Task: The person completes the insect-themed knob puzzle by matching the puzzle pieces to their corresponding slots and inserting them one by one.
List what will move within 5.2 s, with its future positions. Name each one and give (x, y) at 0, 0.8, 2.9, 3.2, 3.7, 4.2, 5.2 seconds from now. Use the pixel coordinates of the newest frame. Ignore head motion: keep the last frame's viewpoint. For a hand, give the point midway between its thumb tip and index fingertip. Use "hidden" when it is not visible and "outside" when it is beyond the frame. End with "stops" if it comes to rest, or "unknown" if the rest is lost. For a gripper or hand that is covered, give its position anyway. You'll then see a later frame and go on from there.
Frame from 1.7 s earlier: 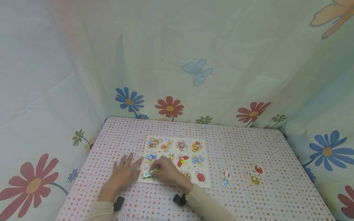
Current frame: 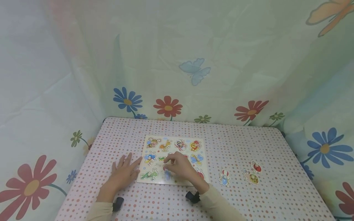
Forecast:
blue stag beetle puzzle piece: (224, 178) hidden (222, 177) (218, 175) (200, 173) (183, 173) (167, 174)
right hand: (172, 165) (203, 161) (231, 176) (226, 174) (210, 171) (191, 173) (175, 173)

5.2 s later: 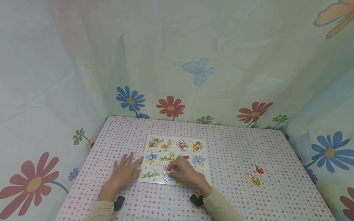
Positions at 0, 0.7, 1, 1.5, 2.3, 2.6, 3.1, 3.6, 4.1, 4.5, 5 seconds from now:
yellow snail puzzle piece: (254, 180) (254, 180) (254, 180) (254, 180) (254, 180) (254, 180) (255, 179) (255, 180) (241, 176) (223, 174) (206, 172)
right hand: (176, 174) (175, 173) (185, 168) (208, 162) (255, 169) (261, 174) (260, 178) (260, 178) (248, 174) (231, 173) (213, 172)

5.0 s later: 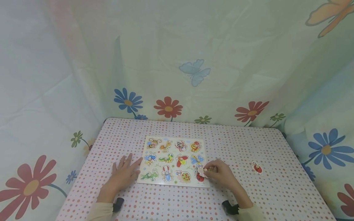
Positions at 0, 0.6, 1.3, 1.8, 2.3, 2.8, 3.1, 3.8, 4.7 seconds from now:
yellow snail puzzle piece: (204, 172) (185, 176) stops
right hand: (212, 171) (194, 175) (191, 177) (191, 177) (200, 172) (232, 162) (249, 161) (266, 165) (262, 165)

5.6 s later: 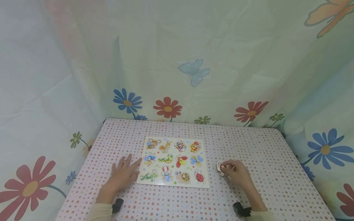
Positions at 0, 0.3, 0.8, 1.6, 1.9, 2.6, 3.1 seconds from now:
red ladybug puzzle piece: (221, 169) (211, 170) (200, 175) stops
right hand: (229, 167) (219, 170) (208, 174) (205, 176) (205, 176) (205, 176) (208, 172)

